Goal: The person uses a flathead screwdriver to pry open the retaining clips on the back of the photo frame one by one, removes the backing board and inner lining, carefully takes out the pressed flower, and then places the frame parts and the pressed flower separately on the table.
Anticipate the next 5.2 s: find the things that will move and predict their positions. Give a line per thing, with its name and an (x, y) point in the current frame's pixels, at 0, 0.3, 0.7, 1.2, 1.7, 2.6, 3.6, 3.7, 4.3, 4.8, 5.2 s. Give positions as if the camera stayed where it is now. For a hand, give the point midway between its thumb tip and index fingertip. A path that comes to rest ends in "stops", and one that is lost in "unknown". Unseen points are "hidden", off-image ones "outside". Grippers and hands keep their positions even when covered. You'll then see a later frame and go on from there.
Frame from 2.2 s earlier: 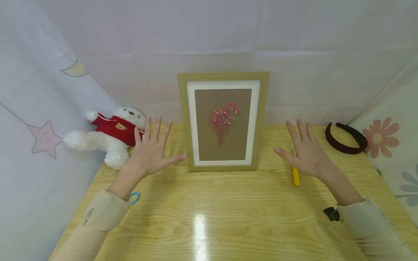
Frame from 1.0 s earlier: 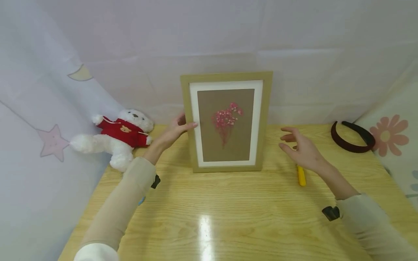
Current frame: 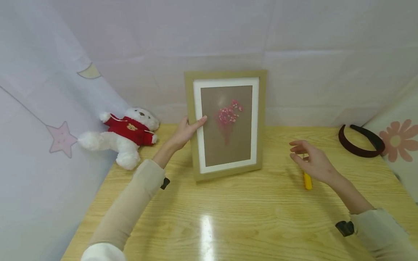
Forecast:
wooden photo frame: (227, 126) (221, 129) (213, 148) (200, 157) (194, 162) (232, 164) (230, 174) stops
yellow-handled flathead screwdriver: (306, 173) (306, 173) (306, 173) (306, 173) (306, 173) (306, 173) (306, 173) (305, 172) (285, 140) (264, 129) (238, 132)
left hand: (201, 120) (196, 119) (189, 128) (176, 129) (175, 128) (234, 123) (252, 151) (252, 150) (242, 150) (232, 157) (231, 178)
right hand: (285, 149) (285, 152) (288, 156) (291, 159) (291, 160) (288, 163) (299, 170) (298, 171) (279, 141) (255, 131) (231, 133)

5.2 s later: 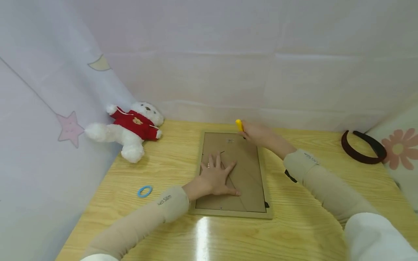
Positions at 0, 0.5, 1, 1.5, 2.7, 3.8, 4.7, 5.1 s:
yellow-handled flathead screwdriver: (243, 130) (234, 137) (236, 136) (236, 133) (234, 138) (238, 137) (240, 139) (246, 133)
right hand: (235, 132) (227, 139) (228, 138) (229, 134) (229, 138) (232, 138) (238, 142) (243, 138)

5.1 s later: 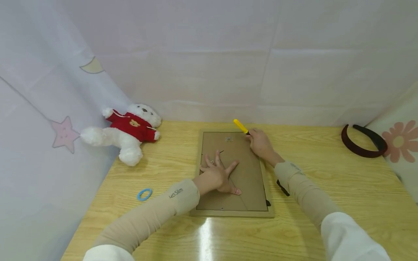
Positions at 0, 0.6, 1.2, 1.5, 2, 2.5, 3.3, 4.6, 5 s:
yellow-handled flathead screwdriver: (246, 131) (256, 128) (262, 129) (247, 138) (235, 146) (227, 158) (226, 157) (225, 162) (224, 162)
right hand: (242, 136) (248, 138) (250, 137) (235, 139) (227, 144) (218, 156) (218, 157) (218, 161) (217, 161)

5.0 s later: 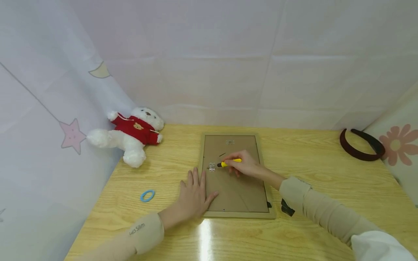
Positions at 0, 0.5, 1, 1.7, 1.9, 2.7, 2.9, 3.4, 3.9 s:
yellow-handled flathead screwdriver: (225, 164) (226, 164) (224, 167) (223, 188) stops
left hand: (205, 182) (204, 169) (202, 193) (200, 208) (199, 208) (197, 200) (196, 196) (199, 199) (199, 198)
right hand: (219, 163) (219, 163) (218, 167) (217, 188) stops

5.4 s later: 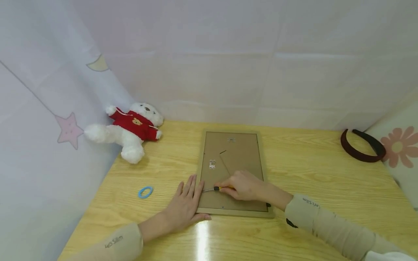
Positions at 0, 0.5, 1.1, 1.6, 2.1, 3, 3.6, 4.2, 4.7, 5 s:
yellow-handled flathead screwdriver: (221, 188) (221, 187) (220, 186) (217, 183) (212, 180) (216, 174) (218, 170) (224, 166) (225, 166) (225, 162)
left hand: (201, 198) (200, 200) (199, 200) (200, 201) (204, 201) (201, 198) (202, 196) (204, 171) (205, 163) (205, 161)
right hand: (212, 188) (212, 188) (212, 187) (208, 185) (207, 186) (185, 181) (211, 175) (215, 168) (216, 168) (215, 163)

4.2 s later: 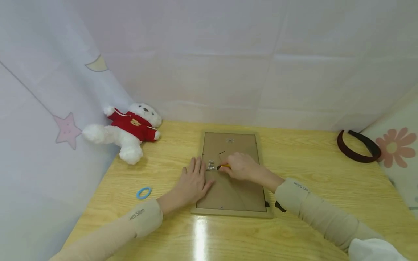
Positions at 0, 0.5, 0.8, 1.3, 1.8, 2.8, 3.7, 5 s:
yellow-handled flathead screwdriver: (223, 167) (224, 167) (223, 163) (221, 155) (221, 151) (221, 148) (220, 147) (215, 145)
left hand: (203, 171) (204, 164) (203, 162) stops
right hand: (214, 169) (215, 169) (214, 164) (211, 156) (212, 153) (212, 151) (212, 151) (207, 149)

